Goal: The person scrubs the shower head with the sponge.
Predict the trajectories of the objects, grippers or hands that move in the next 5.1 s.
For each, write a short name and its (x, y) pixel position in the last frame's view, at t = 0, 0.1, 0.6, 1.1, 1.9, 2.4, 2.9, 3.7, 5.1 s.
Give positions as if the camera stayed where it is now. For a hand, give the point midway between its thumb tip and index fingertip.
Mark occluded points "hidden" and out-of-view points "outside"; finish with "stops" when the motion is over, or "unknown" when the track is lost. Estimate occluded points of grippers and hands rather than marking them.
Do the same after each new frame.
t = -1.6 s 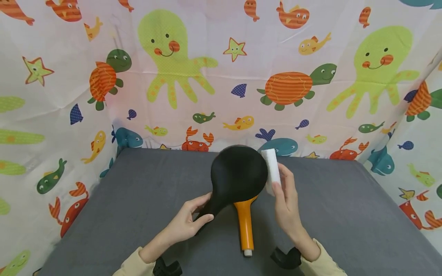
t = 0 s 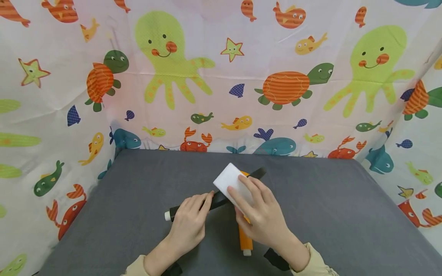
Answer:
black shower head: (219, 199) (222, 197) (217, 201) (227, 193) (223, 193) (224, 202) (225, 196) (226, 200) (223, 194)
white sponge: (233, 184) (247, 174) (227, 189) (274, 169) (245, 166) (226, 186) (246, 179) (231, 176) (209, 225)
left hand: (212, 199) (212, 198) (210, 200) (215, 200) (223, 208) (226, 210) (224, 207) (226, 209) (217, 204)
right hand: (238, 195) (247, 186) (231, 200) (275, 169) (242, 179) (232, 194) (249, 186) (236, 183) (216, 238)

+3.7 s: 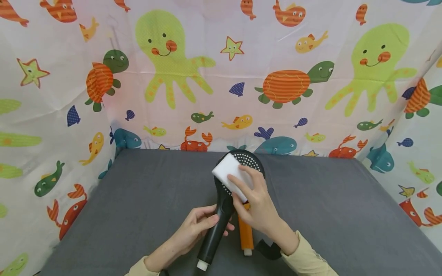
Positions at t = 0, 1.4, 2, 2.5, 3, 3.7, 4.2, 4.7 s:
black shower head: (227, 199) (223, 193) (219, 185) (208, 184) (210, 185) (206, 185) (209, 180) (213, 176)
white sponge: (231, 176) (209, 225) (215, 205) (219, 202) (215, 234) (205, 255) (219, 198) (217, 194)
left hand: (227, 209) (218, 203) (217, 205) (215, 202) (214, 197) (212, 194) (215, 203) (216, 203)
right hand: (236, 183) (216, 238) (220, 219) (223, 217) (223, 236) (213, 263) (222, 212) (221, 211)

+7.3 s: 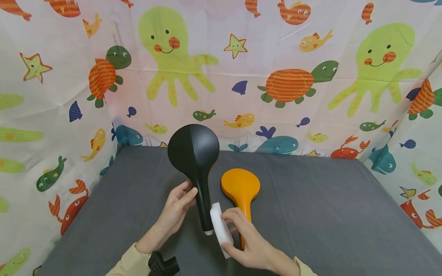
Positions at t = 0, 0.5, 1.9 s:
black shower head: (199, 173) (200, 185) (197, 199)
white sponge: (221, 229) (253, 209) (269, 224)
left hand: (203, 184) (204, 191) (200, 203)
right hand: (222, 228) (251, 208) (264, 225)

